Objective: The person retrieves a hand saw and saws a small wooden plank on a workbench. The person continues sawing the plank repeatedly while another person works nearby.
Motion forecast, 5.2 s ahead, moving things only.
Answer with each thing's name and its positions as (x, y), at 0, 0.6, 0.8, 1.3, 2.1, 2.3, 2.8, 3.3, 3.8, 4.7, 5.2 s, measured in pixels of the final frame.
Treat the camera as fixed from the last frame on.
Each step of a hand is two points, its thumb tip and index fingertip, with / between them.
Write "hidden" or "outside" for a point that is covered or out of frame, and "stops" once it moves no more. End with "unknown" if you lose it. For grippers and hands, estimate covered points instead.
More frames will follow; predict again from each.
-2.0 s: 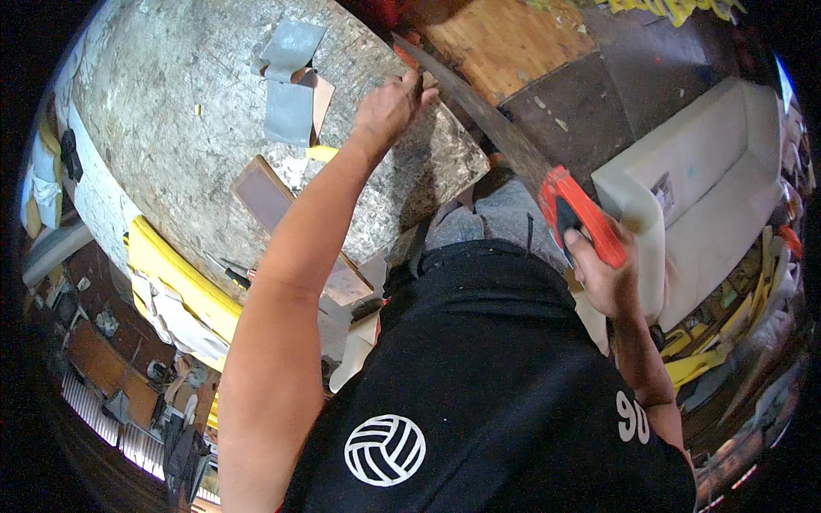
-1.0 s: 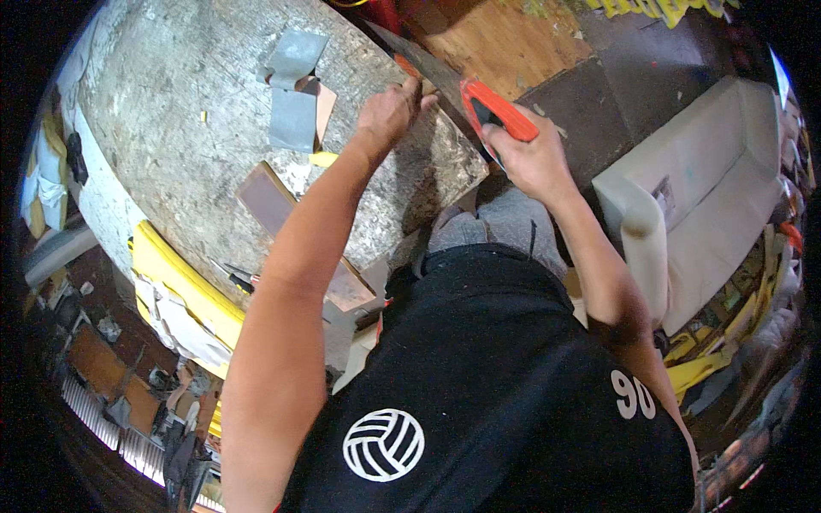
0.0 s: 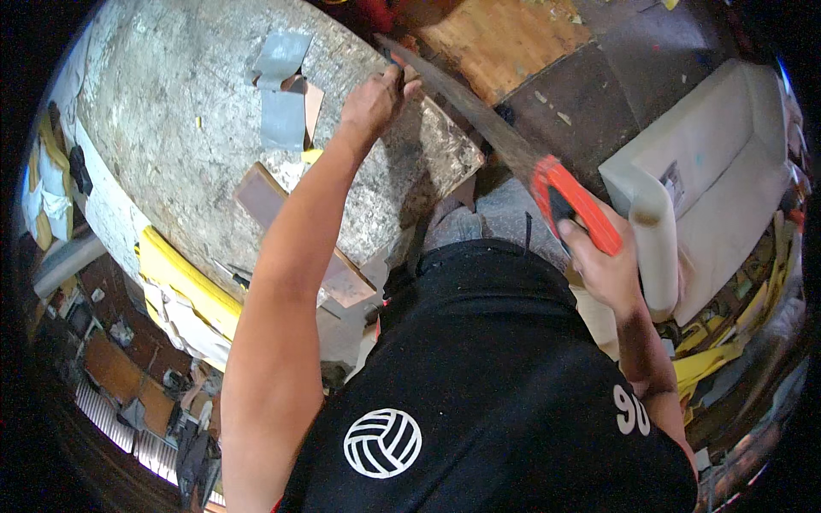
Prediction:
hand saw with orange-red handle: (520, 153) (442, 73) (505, 138) (478, 119) (491, 128) (435, 83) (439, 115) (437, 92) (436, 91) (441, 94) (433, 89)
small wooden plank: (404, 77) (406, 75) (406, 77) (407, 78) (406, 75) (407, 78) (398, 96) (406, 78) (406, 85) (407, 83) (411, 90)
left hand: (417, 84)/(394, 75) (419, 84)/(398, 74) (420, 86)/(397, 77) (422, 91)/(401, 80) (419, 83)/(395, 79) (421, 88)/(394, 81) (393, 92)/(381, 88) (392, 64)/(360, 43) (395, 72)/(363, 52) (416, 96)/(390, 86) (422, 103)/(398, 92)
right hand: (558, 216)/(554, 174) (483, 119)/(479, 98) (549, 199)/(540, 163) (519, 173)/(515, 139) (532, 185)/(532, 151) (468, 137)/(468, 105) (467, 184)/(474, 140) (457, 167)/(462, 120) (469, 162)/(475, 115) (476, 163)/(479, 131) (473, 145)/(471, 112)

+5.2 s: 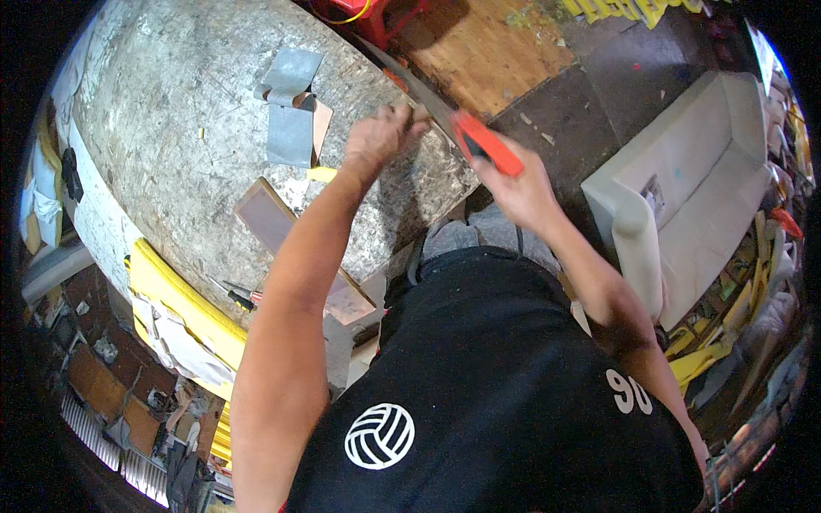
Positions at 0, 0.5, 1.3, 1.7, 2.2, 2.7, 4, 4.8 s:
hand saw with orange-red handle: (444, 115) (448, 123) (451, 119) (450, 119) (435, 104) (479, 145) (504, 166) (492, 152)
right hand: (479, 168)/(477, 138) (480, 169)/(483, 138) (482, 162)/(484, 137) (496, 161)/(488, 135) (475, 150)/(471, 128) (523, 196)/(514, 158) (527, 199)/(522, 167) (531, 198)/(520, 163)

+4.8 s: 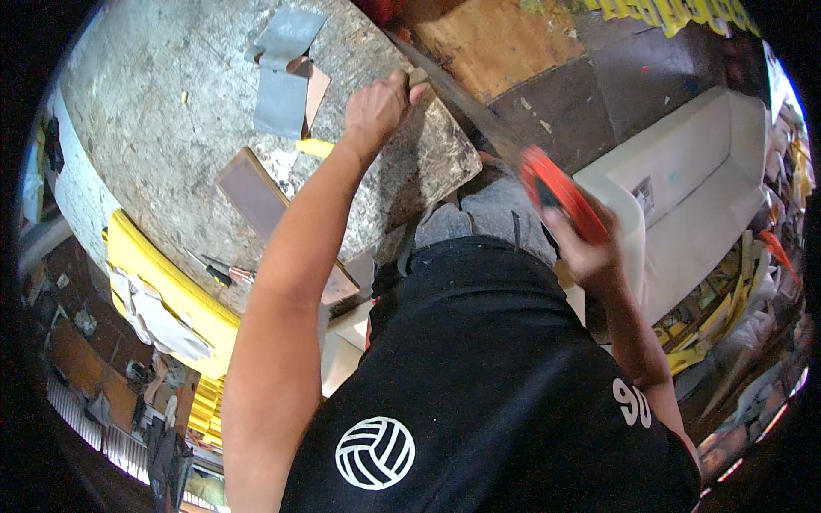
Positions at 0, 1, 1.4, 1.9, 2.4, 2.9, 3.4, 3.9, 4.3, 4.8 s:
hand saw with orange-red handle: (507, 144) (458, 86) (446, 74) (455, 86) (490, 120) (531, 170) (537, 152) (520, 165) (511, 172) (515, 187)
left hand: (425, 89)/(396, 85) (428, 89)/(397, 84) (429, 88)/(398, 84) (426, 82)/(395, 79) (426, 86)/(397, 84) (426, 84)/(397, 81) (415, 98)/(395, 85) (417, 91)/(407, 72) stops
right hand: (543, 199)/(536, 159) (499, 139)/(495, 115) (495, 135)/(492, 116) (503, 135)/(494, 107) (523, 171)/(519, 134) (565, 236)/(569, 200) (560, 229)/(568, 198) (541, 241)/(550, 208) (535, 252)/(546, 213) (538, 266)/(551, 223)

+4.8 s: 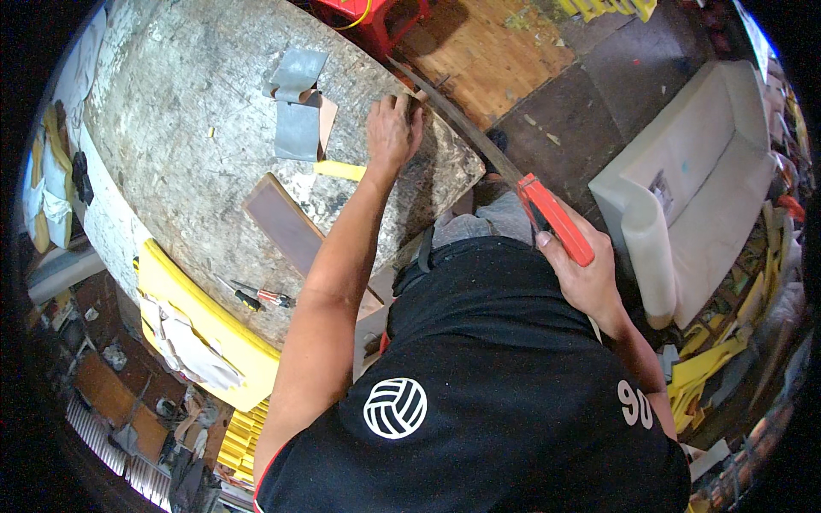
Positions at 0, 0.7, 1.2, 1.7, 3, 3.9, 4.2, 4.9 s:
hand saw with orange-red handle: (505, 167) (503, 164) (502, 144) (498, 149) (497, 158) (495, 155) (496, 164) (474, 132)
small wooden plank: (414, 101) (418, 100) (409, 92) (401, 87) (392, 82) (388, 92) (375, 95) (387, 95)
left hand: (419, 110)/(406, 97) (423, 108)/(412, 100) (411, 102)/(403, 87) (407, 95)/(395, 79) (397, 76)/(388, 91) (399, 87)/(378, 104) (390, 88)/(377, 105) (400, 90)/(380, 101)
right hand: (543, 238)/(547, 195) (549, 240)/(551, 191) (544, 220)/(549, 177) (532, 213)/(539, 180) (529, 226)/(537, 189) (524, 230)/(530, 187) (523, 234)/(530, 188) (512, 199)/(513, 171)

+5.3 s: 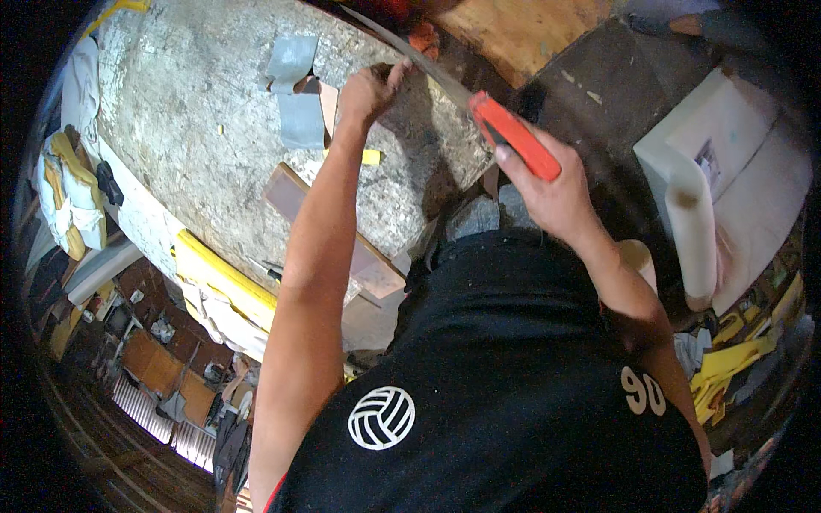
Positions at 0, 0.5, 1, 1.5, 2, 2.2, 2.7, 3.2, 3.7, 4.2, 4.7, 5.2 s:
hand saw with orange-red handle: (462, 95) (495, 125) (458, 92) (449, 98) (441, 100) (442, 98) (441, 102) (442, 87) (455, 100) (467, 116) (494, 143) (495, 151)
small wooden plank: (394, 69) (401, 69) (409, 68) (412, 68) (416, 67) (421, 66) (417, 71) (427, 82) (425, 77) (411, 73) (418, 68) (419, 67)
right hand: (507, 160)/(509, 127) (521, 178)/(524, 141) (494, 144)/(495, 107) (486, 158)/(492, 112) (477, 156)/(487, 109) (479, 155)/(489, 110) (479, 157)/(486, 113) (470, 159)/(478, 107) (488, 179)/(498, 127) (503, 201)/(511, 150) (528, 220)/(538, 168) (529, 231)/(540, 178)

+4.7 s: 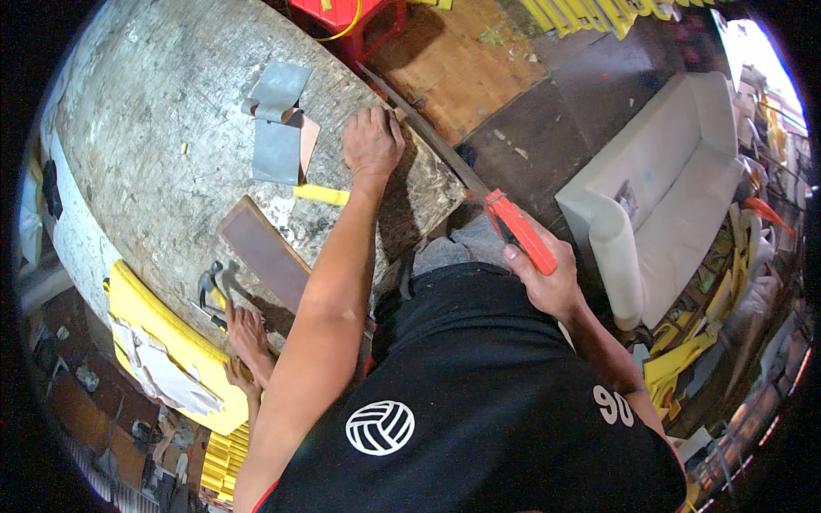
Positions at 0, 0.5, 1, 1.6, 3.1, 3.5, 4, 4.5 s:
hand saw with orange-red handle: (477, 187) (477, 194) (477, 195) (440, 146) (495, 172) (491, 175) (508, 175) (506, 179)
small wooden plank: (395, 118) (397, 117) (394, 117) (394, 117) (382, 125) (378, 117) (367, 114) (367, 115)
left hand: (393, 117)/(382, 117) (395, 115)/(383, 113) (398, 119)/(386, 114) (392, 116)/(381, 112) (385, 133)/(367, 119) (380, 129)/(360, 114) (367, 116)/(352, 118) (382, 114)/(364, 117)
right hand: (507, 251)/(512, 208) (508, 259)/(514, 216) (503, 248)/(508, 205) (473, 197)/(474, 165) (508, 239)/(517, 201) (507, 240)/(516, 206) (523, 239)/(527, 204) (533, 237)/(537, 202)

